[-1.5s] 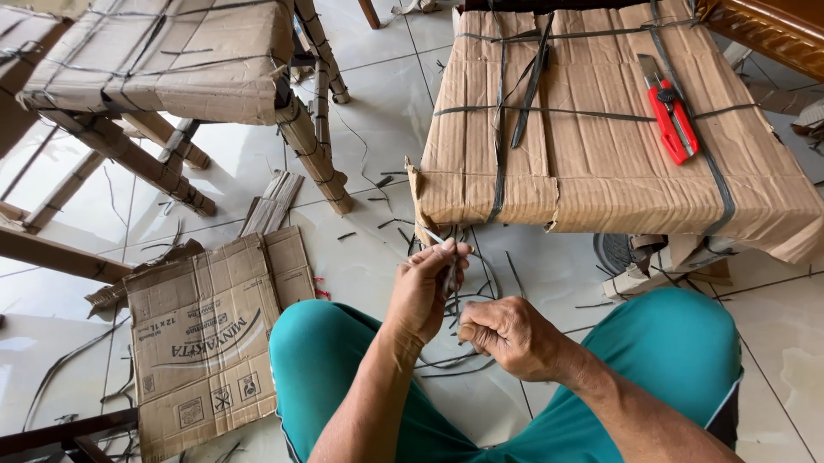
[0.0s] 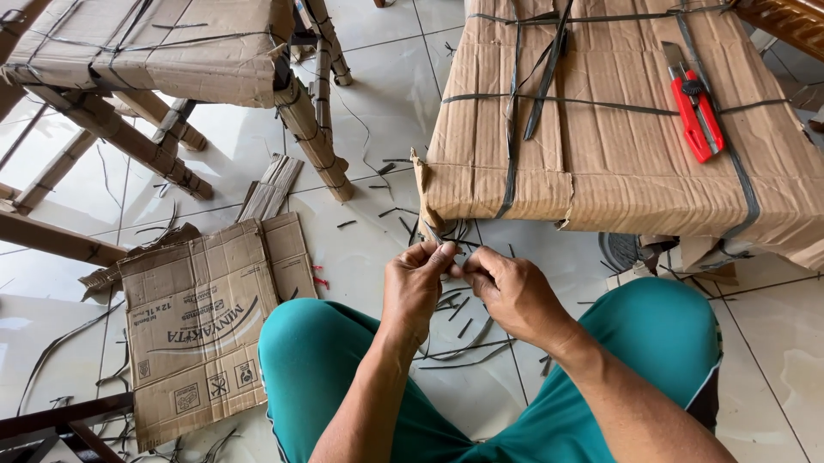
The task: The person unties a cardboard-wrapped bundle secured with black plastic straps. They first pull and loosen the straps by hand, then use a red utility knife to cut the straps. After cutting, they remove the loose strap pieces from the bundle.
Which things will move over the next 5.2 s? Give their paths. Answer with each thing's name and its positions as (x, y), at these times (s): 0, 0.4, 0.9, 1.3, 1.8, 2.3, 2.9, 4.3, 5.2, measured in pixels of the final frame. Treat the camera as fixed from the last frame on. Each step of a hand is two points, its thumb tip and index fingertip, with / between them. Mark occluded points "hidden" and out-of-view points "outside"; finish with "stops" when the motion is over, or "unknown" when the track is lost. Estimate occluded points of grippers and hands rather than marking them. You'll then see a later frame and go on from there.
thin black plastic strap: (451, 257) (444, 243) (444, 243) (449, 242) (448, 244) (450, 239) (430, 237) (463, 242) (437, 232)
left hand: (454, 242)/(459, 249) (444, 240)/(447, 242) (457, 248)/(453, 238) (452, 249)/(445, 231) (450, 253)/(445, 232) (410, 246)/(416, 245) (394, 223)/(396, 228) (451, 256)/(462, 268) (409, 226)/(420, 237)
right hand: (471, 274)/(465, 273) (473, 253)/(456, 237) (452, 242)/(442, 234) (462, 247)/(451, 234) (459, 252)/(459, 248) (482, 232)/(482, 251) (459, 249)/(463, 268) (488, 230)/(483, 245) (458, 241)/(455, 245)

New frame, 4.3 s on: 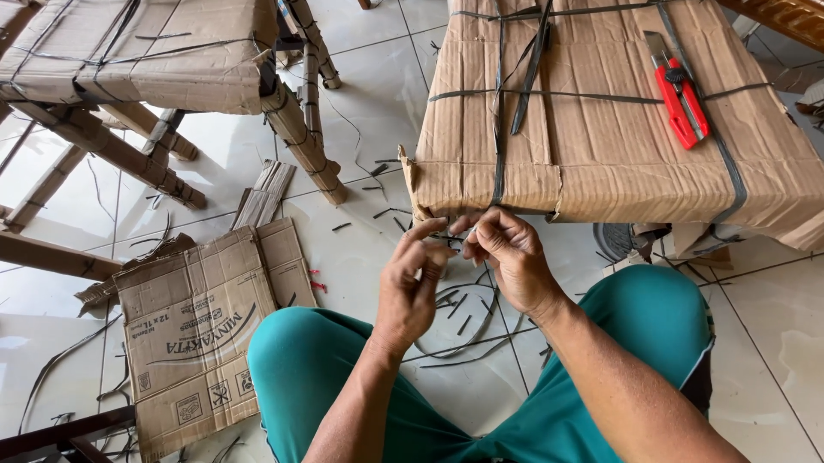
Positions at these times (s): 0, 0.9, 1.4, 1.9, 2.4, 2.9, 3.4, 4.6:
thin black plastic strap: (452, 237) (427, 228) (429, 231) (435, 248) (428, 236) (418, 255) (417, 246) (430, 237)
left hand: (440, 251)/(452, 262) (399, 224)/(410, 233) (408, 232)/(398, 227) (422, 239)/(424, 238) (426, 245)/(428, 241) (440, 247)/(438, 241) (425, 241)/(426, 240) (416, 230)/(426, 244)
right hand: (476, 223)/(472, 239) (448, 237)/(446, 241) (453, 234)/(446, 239) (453, 236)/(456, 244) (440, 245)/(436, 244) (445, 253)/(426, 236) (437, 259)/(423, 231) (467, 223)/(467, 224)

